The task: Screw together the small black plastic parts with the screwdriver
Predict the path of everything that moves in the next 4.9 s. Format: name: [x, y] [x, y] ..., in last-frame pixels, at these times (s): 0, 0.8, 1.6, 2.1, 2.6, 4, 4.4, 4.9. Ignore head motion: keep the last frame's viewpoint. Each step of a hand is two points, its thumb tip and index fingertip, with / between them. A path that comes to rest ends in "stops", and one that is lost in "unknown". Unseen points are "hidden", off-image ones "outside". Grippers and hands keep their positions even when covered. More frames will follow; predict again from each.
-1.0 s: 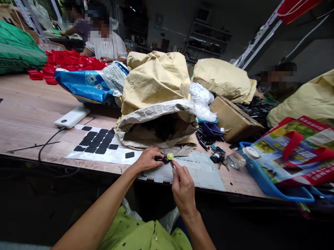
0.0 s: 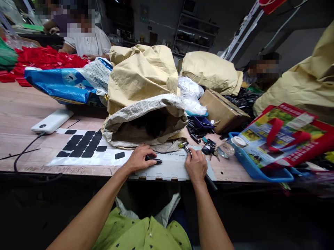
left hand: [156, 161]/[156, 157] [155, 162]/[154, 160] [148, 199]/[151, 194] [166, 179]/[166, 180] [156, 134]/[149, 133] [157, 160]/[156, 157] stops

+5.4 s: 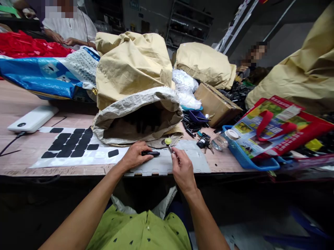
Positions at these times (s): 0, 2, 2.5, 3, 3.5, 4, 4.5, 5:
small yellow-faced mallet: [171, 150] [184, 146] [184, 145] [184, 144] [183, 145] [184, 145] [163, 155] [159, 155]
small black plastic part: [151, 153] [159, 198] hidden hidden hidden hidden hidden hidden
left hand: [153, 155]/[153, 152] [158, 195]/[158, 192] unknown
right hand: [175, 153]/[171, 147] [185, 148]/[185, 143] [186, 148]/[186, 142] [186, 148]/[186, 142] [186, 148]/[186, 142] [186, 148]/[185, 143] [169, 158]/[164, 150] [163, 159]/[158, 150]

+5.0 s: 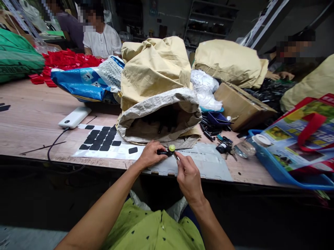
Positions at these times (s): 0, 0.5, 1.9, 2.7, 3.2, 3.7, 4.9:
small yellow-faced mallet: [176, 157] [190, 151] [195, 149] [196, 149] [195, 149] [176, 156] [194, 150]
left hand: [166, 156]/[166, 152] [165, 156]/[166, 152] [164, 199]/[167, 190] [166, 138]/[165, 134] [167, 156]/[167, 152] stops
right hand: [180, 161]/[175, 151] [194, 155]/[191, 147] [198, 153]/[197, 147] [198, 153]/[197, 147] [199, 153]/[197, 147] [181, 160]/[175, 151] [198, 154]/[196, 147]

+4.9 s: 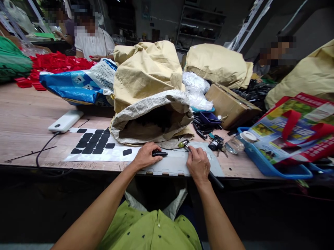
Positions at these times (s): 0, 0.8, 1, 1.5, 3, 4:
small yellow-faced mallet: [187, 149] [188, 149] [188, 150] [188, 149] [188, 149] [170, 154]
small black plastic part: [160, 154] [161, 153] [162, 152] [169, 201] hidden hidden
left hand: [161, 157]/[161, 152] [161, 151]/[157, 158] [160, 149]/[156, 157] [168, 201]/[167, 199] [164, 157]/[162, 152] [162, 156]/[161, 152]
right hand: [191, 152]/[189, 146] [191, 153]/[190, 147] [192, 153]/[190, 147] [191, 153]/[190, 147] [191, 153]/[190, 147] [174, 158]/[168, 149]

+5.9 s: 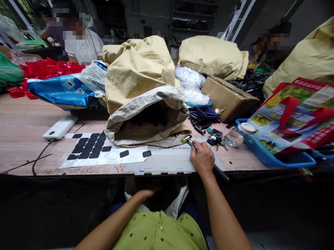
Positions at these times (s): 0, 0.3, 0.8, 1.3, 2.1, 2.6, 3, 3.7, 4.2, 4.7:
small yellow-faced mallet: [192, 144] [192, 144] [192, 143] [192, 144] [192, 144] [191, 144] [191, 144] [192, 143] [170, 155] [172, 158]
small black plastic part: hidden hidden hidden hidden hidden [142, 134] [153, 147] [164, 155] [161, 154] [160, 154]
right hand: [194, 147]/[193, 142] [194, 147]/[193, 141] [194, 147]/[193, 141] [194, 146]/[193, 141] [194, 146]/[193, 141] [194, 146]/[193, 141] [194, 147]/[193, 141] [195, 146]/[193, 141] [173, 161]/[169, 151] [177, 161]/[172, 151]

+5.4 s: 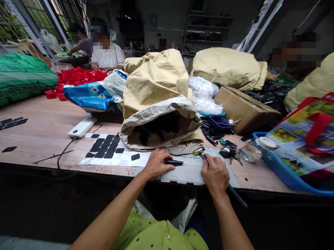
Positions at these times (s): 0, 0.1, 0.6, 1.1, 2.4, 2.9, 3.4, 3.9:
small yellow-faced mallet: [203, 157] [202, 156] [203, 157] [203, 156] [206, 157] [180, 162] [179, 165] [205, 155]
small black plastic part: [174, 162] [174, 162] [181, 215] hidden hidden hidden hidden hidden
left hand: [174, 167]/[172, 160] [173, 165]/[172, 160] [180, 214]/[179, 212] [174, 216]/[176, 203] [170, 164]/[169, 160] stops
right hand: [207, 161]/[205, 154] [206, 161]/[206, 154] [207, 161]/[206, 154] [207, 161]/[206, 154] [209, 161]/[206, 154] [183, 167]/[178, 157] [186, 169]/[180, 159] [208, 157]/[206, 152]

